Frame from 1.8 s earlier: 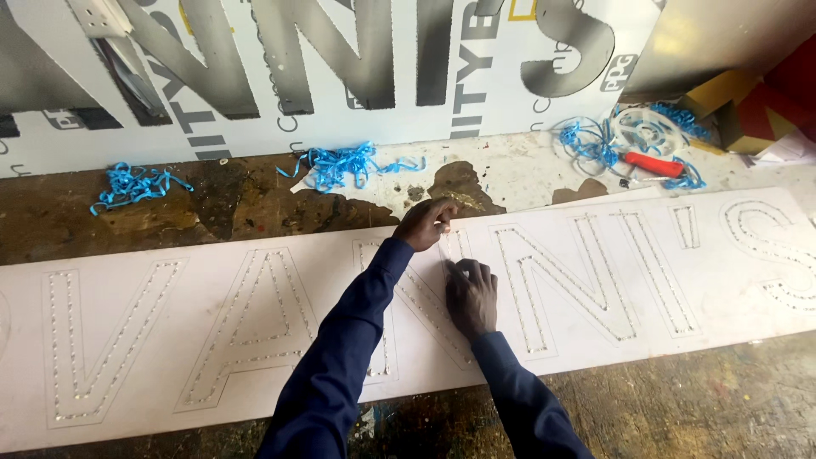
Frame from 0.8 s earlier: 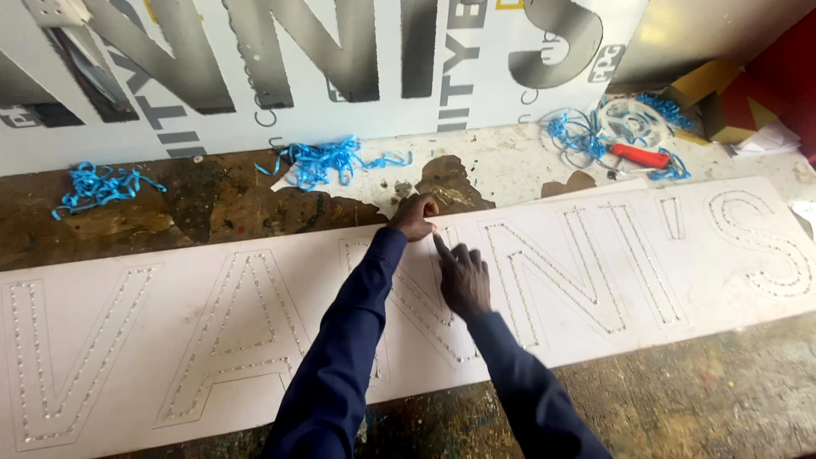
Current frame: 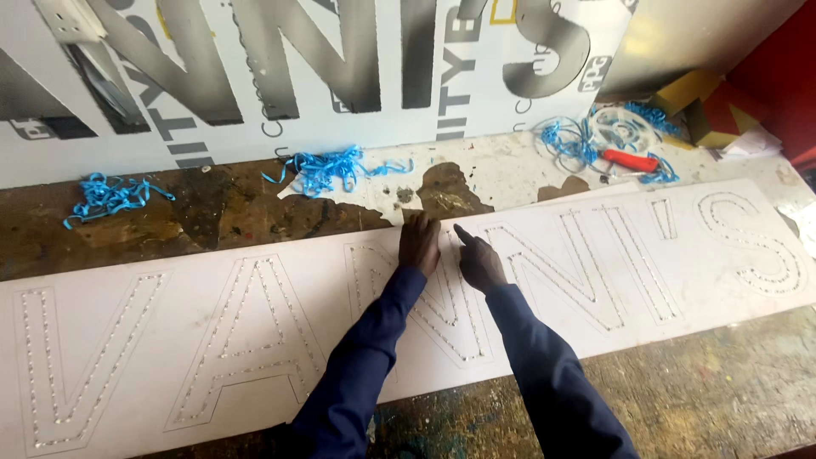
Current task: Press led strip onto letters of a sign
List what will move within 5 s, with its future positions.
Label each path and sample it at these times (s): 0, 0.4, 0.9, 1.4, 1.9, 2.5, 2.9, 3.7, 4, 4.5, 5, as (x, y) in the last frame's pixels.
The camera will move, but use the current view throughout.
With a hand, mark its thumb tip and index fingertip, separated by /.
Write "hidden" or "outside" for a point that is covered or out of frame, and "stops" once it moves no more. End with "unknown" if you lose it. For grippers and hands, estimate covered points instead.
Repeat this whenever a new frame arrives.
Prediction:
white LED strip: (440, 291) (417, 305) stops
left hand: (432, 238)/(435, 233) (441, 258)/(439, 234) (452, 289)/(444, 265) (449, 290)/(446, 269) (417, 283)/(423, 259) (354, 264)/(355, 245) (355, 263)/(355, 252) (350, 262)/(356, 247) (358, 265)/(359, 248) (369, 300)/(358, 273) (375, 368)/(361, 302)
right hand: (465, 249)/(456, 224) (466, 252)/(445, 232) (461, 284)/(444, 258) (457, 271)/(436, 236) (470, 289)/(443, 267) (404, 267)/(379, 245) (397, 270)/(367, 248) (411, 286)/(377, 267) (409, 290)/(378, 271) (404, 303)/(384, 281) (396, 346)/(400, 305)

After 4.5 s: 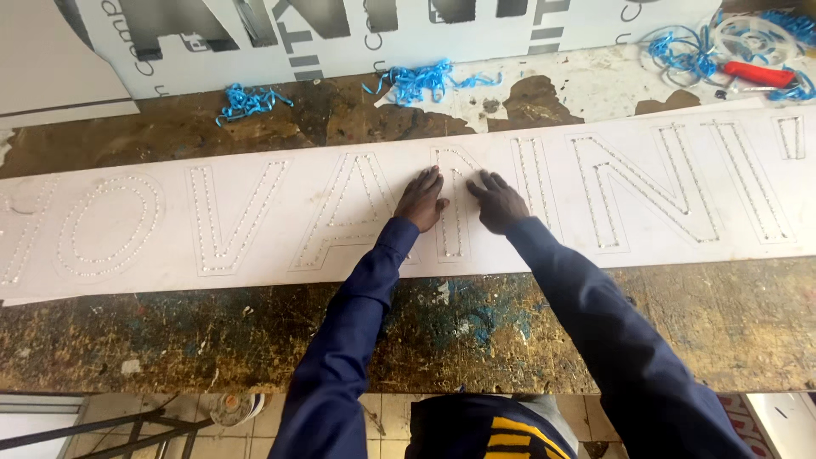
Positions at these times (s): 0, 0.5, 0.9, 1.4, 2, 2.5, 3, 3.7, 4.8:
left hand: (450, 198)/(442, 175) (452, 250)/(443, 196) (454, 253)/(444, 195) (452, 251)/(443, 203) (448, 248)/(441, 221) (446, 246)/(440, 213) (443, 250)/(437, 214) (333, 231)/(331, 225) (323, 240)/(331, 225)
right hand: (482, 202)/(465, 182) (471, 236)/(478, 202) (455, 252)/(475, 209) (459, 254)/(471, 220) (488, 273)/(486, 242) (484, 277)/(468, 247) (465, 285)/(439, 253) (433, 260)/(431, 242) (358, 221)/(351, 209)

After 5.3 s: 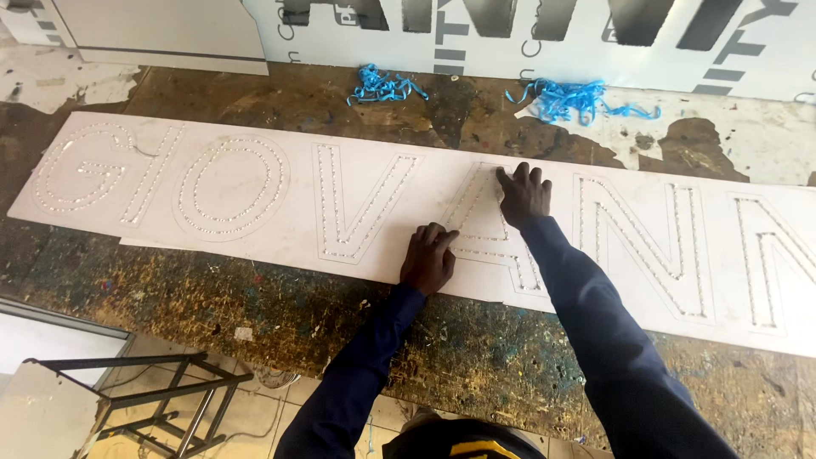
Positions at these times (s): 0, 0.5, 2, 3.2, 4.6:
left hand: (446, 251)/(457, 237) (439, 238)/(452, 230) (428, 275)/(437, 256) (479, 282)/(480, 252) (504, 287)/(518, 267)
right hand: (505, 188)/(500, 171) (488, 180)/(479, 164) (438, 305)/(435, 268) (478, 289)/(492, 254) (490, 316)/(505, 278)

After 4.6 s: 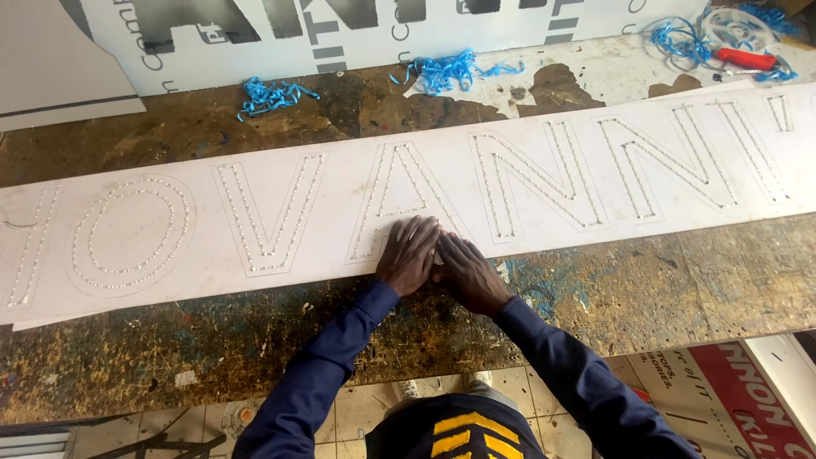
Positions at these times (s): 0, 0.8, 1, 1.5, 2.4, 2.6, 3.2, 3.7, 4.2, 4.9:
left hand: (433, 250)/(441, 229) (451, 268)/(451, 239) (453, 267)/(451, 238) (464, 267)/(462, 233) (403, 191)/(387, 169) (403, 194)/(389, 172) (332, 175)/(319, 160) (334, 175)/(326, 159) (338, 173)/(330, 159) (339, 210)/(312, 193)
right hand: (428, 280)/(431, 241) (472, 261)/(461, 244) (472, 255)/(460, 244) (463, 255)/(459, 236) (399, 196)/(402, 168) (390, 178)/(397, 153) (384, 178)/(396, 153) (384, 178)/(396, 154) (383, 177)/(396, 151) (387, 182)/(399, 158)

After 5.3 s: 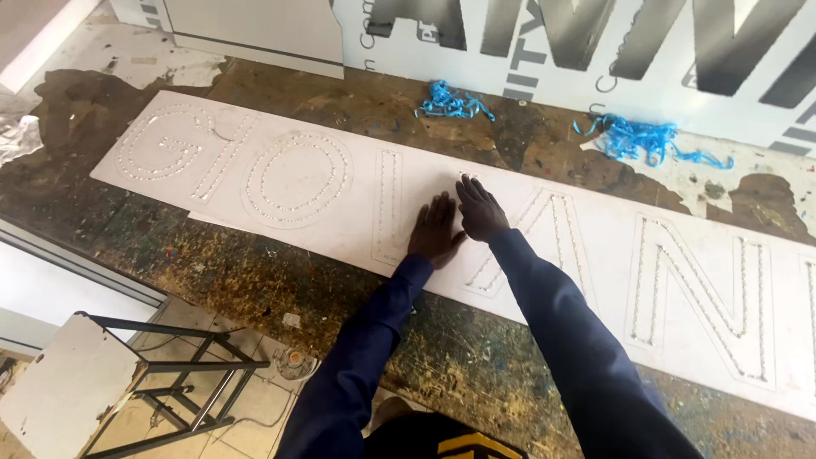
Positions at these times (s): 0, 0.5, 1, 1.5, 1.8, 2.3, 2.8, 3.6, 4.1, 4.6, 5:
left hand: (469, 233)/(453, 201) (417, 232)/(431, 214) (391, 244)/(406, 229) (382, 248)/(400, 230) (385, 249)/(398, 229) (385, 242)/(397, 225) (378, 241)/(387, 219) (379, 242)/(386, 225) (381, 245)/(386, 228) (382, 244)/(393, 228) (382, 245)/(394, 226)
right hand: (459, 209)/(455, 182) (450, 190)/(456, 169) (447, 180)/(450, 160) (427, 235)/(418, 207) (456, 200)/(460, 178) (414, 253)/(415, 229) (409, 277)/(405, 250) (390, 274)/(379, 251) (393, 266)/(376, 250) (387, 265)/(384, 254) (402, 256)/(396, 242)

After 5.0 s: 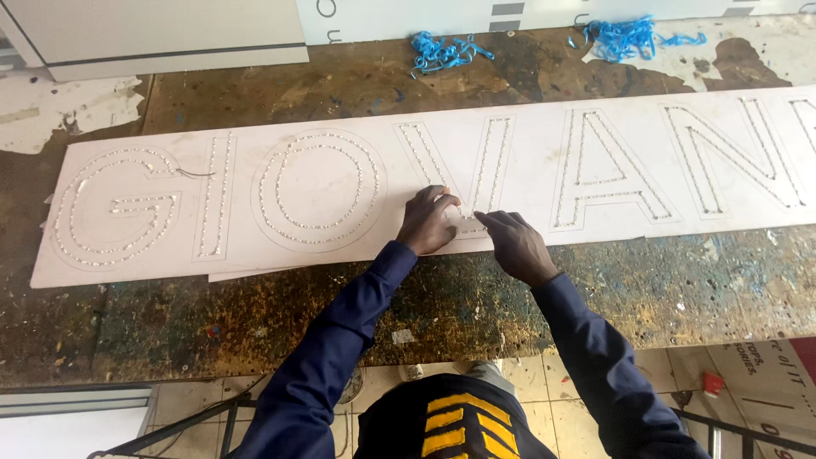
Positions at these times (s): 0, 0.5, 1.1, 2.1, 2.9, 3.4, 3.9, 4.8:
left hand: (454, 229)/(458, 205) (457, 228)/(465, 216) (459, 225)/(462, 207) (429, 151)/(414, 123) (406, 182)/(391, 155) (357, 167)/(336, 147) (356, 160)/(344, 147) (357, 172)/(347, 151)
right hand: (488, 231)/(474, 219) (491, 238)/(471, 221) (478, 216)/(475, 213) (434, 190)/(435, 174) stops

